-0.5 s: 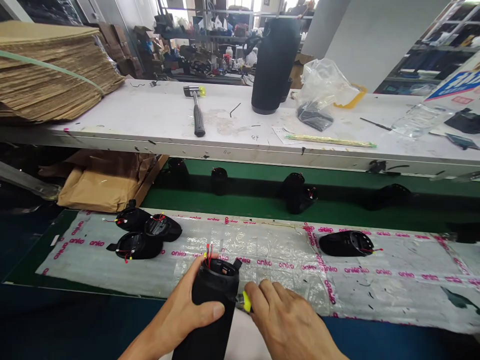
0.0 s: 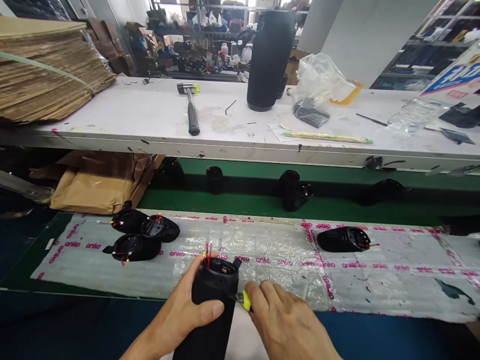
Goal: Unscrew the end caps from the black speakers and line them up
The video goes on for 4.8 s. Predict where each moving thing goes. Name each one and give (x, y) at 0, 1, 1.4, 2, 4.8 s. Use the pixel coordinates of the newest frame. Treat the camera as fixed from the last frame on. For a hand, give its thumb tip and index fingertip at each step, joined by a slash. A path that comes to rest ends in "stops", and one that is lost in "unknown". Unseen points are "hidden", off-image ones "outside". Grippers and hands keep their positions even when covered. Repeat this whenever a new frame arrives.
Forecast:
black cylindrical speaker: (210, 308) (211, 311) (211, 308) (212, 308) (211, 235)
yellow and black utility knife: (245, 300) (243, 299) (261, 274) (245, 295) hidden
left hand: (222, 301)/(218, 256) (223, 304)/(208, 257) (218, 295)/(221, 260) (219, 299)/(223, 256) (239, 233)/(247, 207)
right hand: (263, 307)/(249, 292) (262, 309)/(251, 301) (252, 283)/(250, 283) (250, 298)/(249, 298) unknown

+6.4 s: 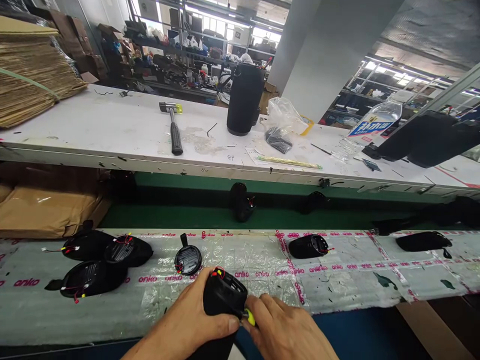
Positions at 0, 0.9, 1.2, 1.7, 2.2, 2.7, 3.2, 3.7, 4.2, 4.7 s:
black cylindrical speaker: (219, 315) (221, 313) (224, 311) (223, 314) (220, 305) (223, 300) (209, 310) (202, 308) (203, 304) (210, 300)
yellow and black utility knife: (250, 317) (252, 310) (245, 311) (244, 315) (247, 303) (250, 295) (238, 310) (225, 311) (219, 311) (251, 296)
left hand: (236, 323)/(230, 291) (232, 310)/(226, 276) (234, 312)/(229, 275) (227, 317)/(222, 273) (217, 281)/(210, 261) (220, 300)/(225, 260) (213, 294)/(205, 259) (212, 297)/(205, 268) (209, 295)/(195, 266) (205, 274)/(198, 259)
right hand: (246, 316)/(249, 315) (251, 315)/(247, 309) (246, 314)/(245, 314) (246, 318)/(246, 316) (227, 309)/(243, 273) (247, 298)/(231, 279) (237, 313)/(232, 307) (222, 307)/(222, 309) (219, 312)/(221, 315) (239, 298)/(234, 291)

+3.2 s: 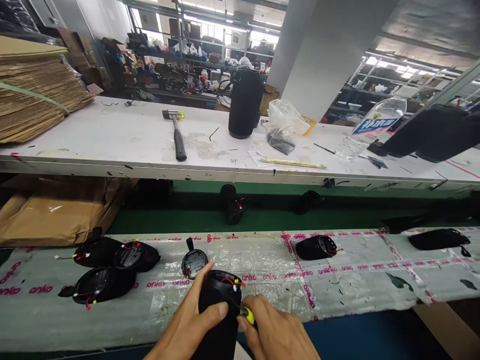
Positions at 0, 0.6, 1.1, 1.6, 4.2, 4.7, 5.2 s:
black cylindrical speaker: (218, 316) (205, 319) (201, 319) (204, 316) (222, 259) stops
yellow and black utility knife: (247, 315) (233, 316) (228, 316) (259, 301) hidden hidden (227, 298)
left hand: (222, 299)/(212, 264) (221, 302)/(212, 272) (218, 300)/(202, 270) (213, 279)/(205, 263) unknown
right hand: (246, 319)/(241, 312) (230, 312)/(231, 314) (228, 317)/(230, 321) (248, 303)/(242, 295) unknown

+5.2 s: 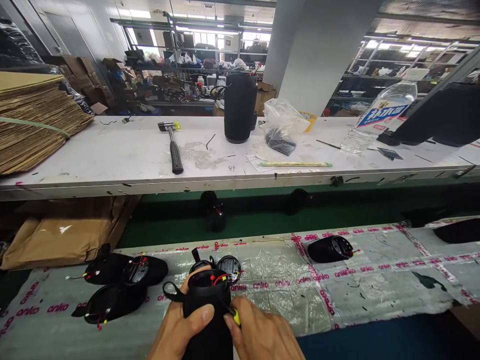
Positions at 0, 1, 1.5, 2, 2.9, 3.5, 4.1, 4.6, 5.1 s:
black cylindrical speaker: (208, 316) (197, 314) (208, 300) (202, 335) (206, 339) (206, 336) (225, 324) (221, 325) (221, 331)
yellow and black utility knife: (235, 316) hidden hidden (249, 332) (242, 327) (248, 317) (269, 311) (253, 323) (250, 329)
left hand: (209, 300)/(205, 269) (191, 288)/(195, 287) (188, 276)/(191, 258) (200, 312)/(212, 290) (221, 333)/(220, 292) (216, 329)/(218, 287) (233, 324)/(235, 273) (234, 324)/(229, 276) (234, 329)/(226, 280)

